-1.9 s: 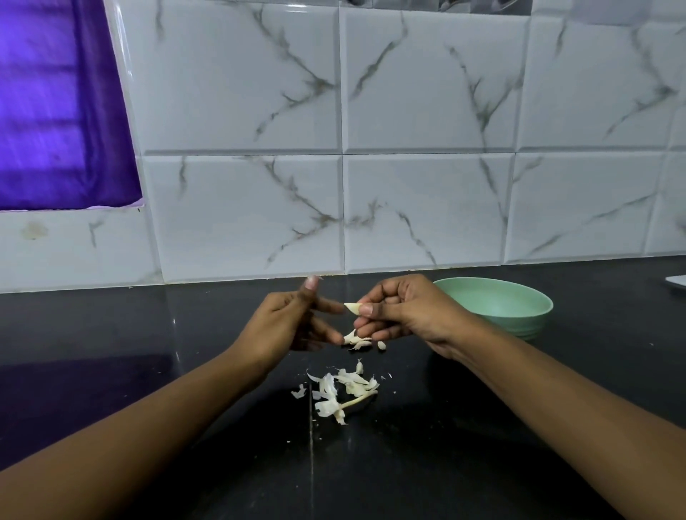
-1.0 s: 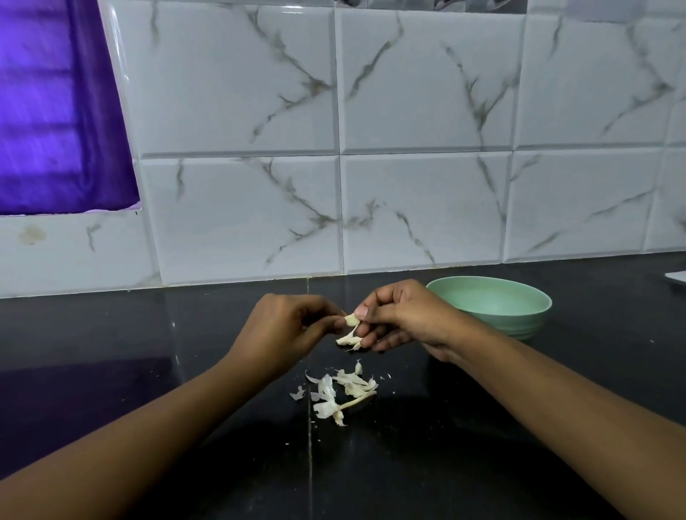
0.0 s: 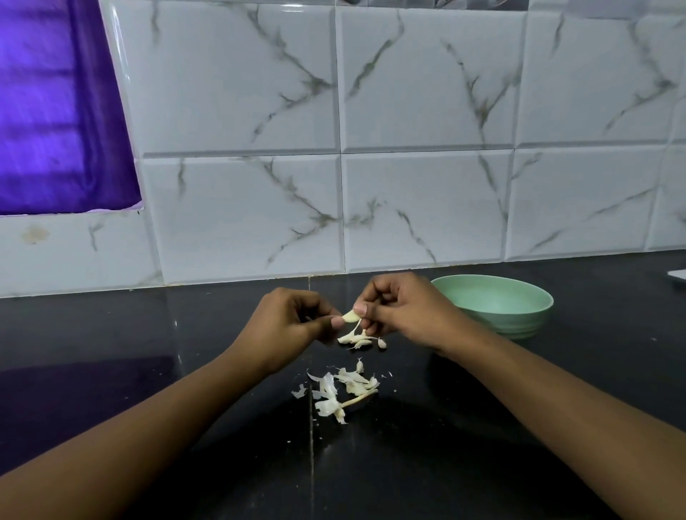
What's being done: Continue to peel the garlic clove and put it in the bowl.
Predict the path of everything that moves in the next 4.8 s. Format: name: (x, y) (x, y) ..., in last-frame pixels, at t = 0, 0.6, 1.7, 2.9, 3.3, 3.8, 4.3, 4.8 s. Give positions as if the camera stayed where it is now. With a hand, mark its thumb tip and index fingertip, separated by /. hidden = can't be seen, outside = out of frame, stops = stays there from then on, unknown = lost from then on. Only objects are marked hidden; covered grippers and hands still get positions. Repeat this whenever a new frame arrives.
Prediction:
pale garlic clove: (350, 316) (347, 306) (345, 302) (348, 306) (356, 294) (352, 303) (360, 299) (475, 250)
left hand: (343, 320)/(341, 324) (332, 317)/(333, 325) (336, 293)/(335, 331) (347, 297)/(343, 334) (357, 333)/(344, 312) (348, 308)/(351, 330) (342, 328)/(346, 318) (447, 297)/(438, 306)
right hand: (354, 308)/(357, 312) (353, 300)/(351, 295) (353, 299)/(343, 293) (352, 308)/(352, 306) (362, 293)/(356, 299) (353, 294)/(356, 309) (363, 311)/(361, 294) (482, 255)/(476, 244)

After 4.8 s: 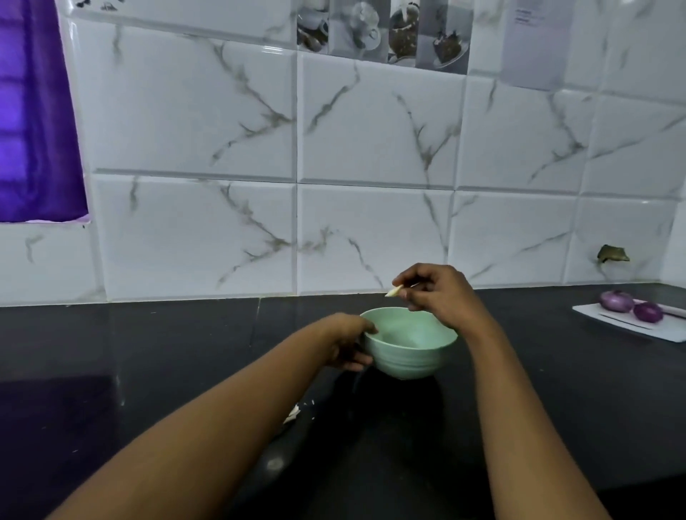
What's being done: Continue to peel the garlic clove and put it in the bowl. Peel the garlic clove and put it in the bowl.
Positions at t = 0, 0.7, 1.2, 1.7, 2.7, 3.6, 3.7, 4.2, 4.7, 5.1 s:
small garlic clove: hidden hidden hidden (311, 358) (287, 352) (289, 356) (288, 356) (286, 351) (278, 346) (287, 352)
left hand: (373, 329)/(366, 336) (367, 329)/(364, 332) (264, 336)/(267, 344) (285, 363)/(289, 350) (283, 349)/(287, 347) (289, 362)/(293, 354) (286, 362)/(291, 356) (285, 358)/(285, 355) (278, 352)/(283, 348) (281, 355)/(281, 341)
right hand: (401, 295)/(395, 286) (391, 282)/(376, 284) (311, 363)/(311, 363) (317, 352)/(314, 360) (289, 348)/(291, 355) (284, 346)/(290, 350) (284, 346)/(290, 350) (290, 340)/(291, 345) (295, 349)/(296, 341) (286, 354)/(289, 347)

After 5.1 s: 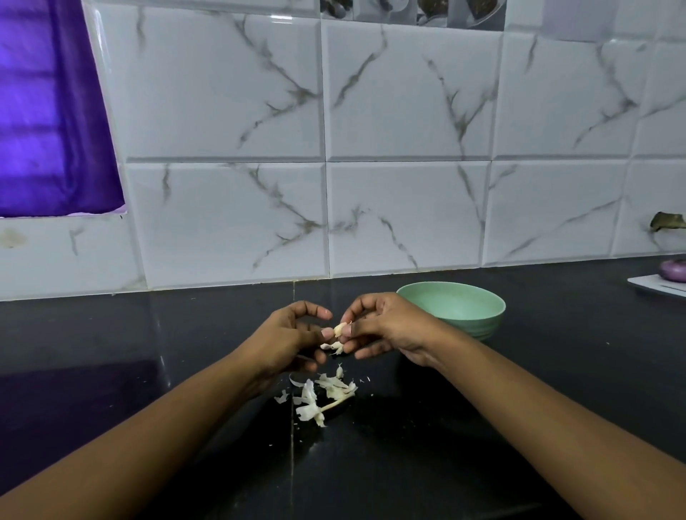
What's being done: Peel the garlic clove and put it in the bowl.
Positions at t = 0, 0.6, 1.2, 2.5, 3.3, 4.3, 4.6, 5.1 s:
small garlic clove: (340, 329) (341, 324) (339, 323) (361, 350) hidden hidden hidden (347, 331)
left hand: (333, 332)/(331, 319) (335, 327)/(335, 331) (337, 321)/(332, 330) (320, 327)/(314, 351) (324, 361)/(330, 358) (325, 340)/(329, 326) (326, 341)/(328, 329) (333, 349)/(334, 331)
right hand: (339, 331)/(342, 324) (332, 335)/(334, 321) (336, 326)/(338, 321) (367, 346)/(358, 347) (358, 347)/(346, 349) (363, 329)/(353, 325) (368, 339)/(360, 339) (350, 332)/(344, 329)

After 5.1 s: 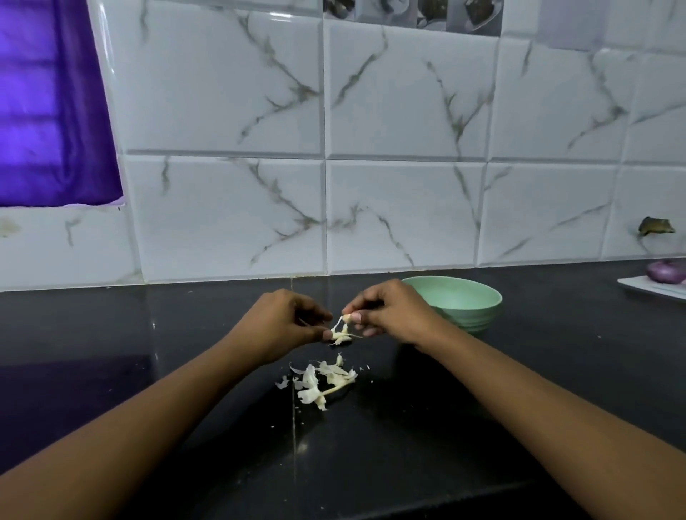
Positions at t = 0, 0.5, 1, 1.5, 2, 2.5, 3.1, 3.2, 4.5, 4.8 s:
small garlic clove: (347, 318) (337, 293) (340, 303) (345, 301) (323, 293) (332, 300) (322, 299) (323, 300) (331, 309) (333, 307)
left hand: (333, 336)/(334, 318) (338, 300)/(342, 290) (346, 308)/(345, 295) (343, 308)/(346, 295) (320, 292)/(325, 288) (336, 303)/(334, 299) (321, 302)/(328, 296) (324, 306)/(329, 297) (330, 315)/(334, 310) (330, 312)/(334, 308)
right hand: (350, 319)/(344, 317) (340, 299)/(343, 291) (339, 302)/(341, 305) (339, 303)/(347, 307) (343, 301)/(343, 312) (336, 302)/(338, 298) (334, 317)/(330, 320) (335, 325)/(335, 326) (336, 342)/(354, 330) (344, 313)/(344, 311)

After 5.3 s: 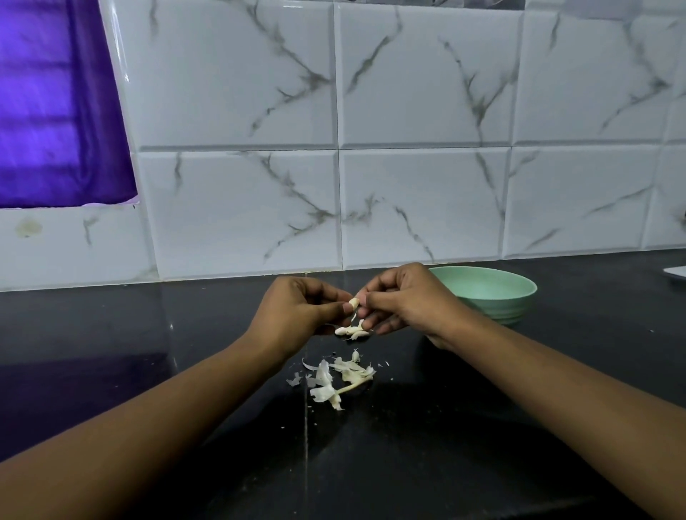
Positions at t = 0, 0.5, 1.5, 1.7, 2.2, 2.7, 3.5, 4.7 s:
small garlic clove: (354, 303) (358, 302) (355, 293) (348, 282) (347, 289) (353, 292) (353, 291) (356, 296)
left hand: (351, 307)/(355, 304) (356, 303)/(360, 297) (357, 298)/(357, 288) (349, 286)/(353, 280) (347, 291)/(353, 295) (353, 294)/(351, 293) (351, 298)/(353, 290) (354, 297)/(357, 291)
right hand: (358, 301)/(357, 305) (351, 304)/(362, 303) (356, 299)/(359, 305) (352, 312)/(354, 319) (347, 326)/(358, 319) (350, 290)/(354, 295) (355, 288)/(356, 296) (360, 291)/(360, 297)

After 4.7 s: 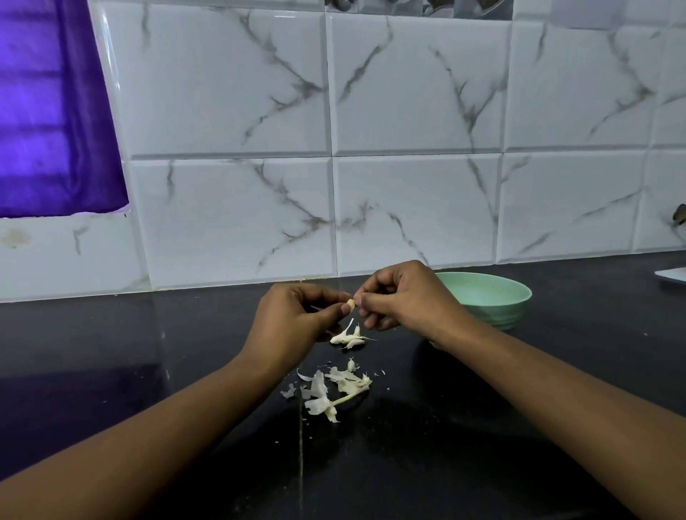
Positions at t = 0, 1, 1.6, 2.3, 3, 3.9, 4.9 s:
right hand: (355, 299)/(355, 305) (349, 296)/(350, 300) (353, 296)/(357, 302) (351, 306)/(355, 310) (356, 299)/(361, 306) (359, 317)/(359, 309) (356, 305)/(358, 308)

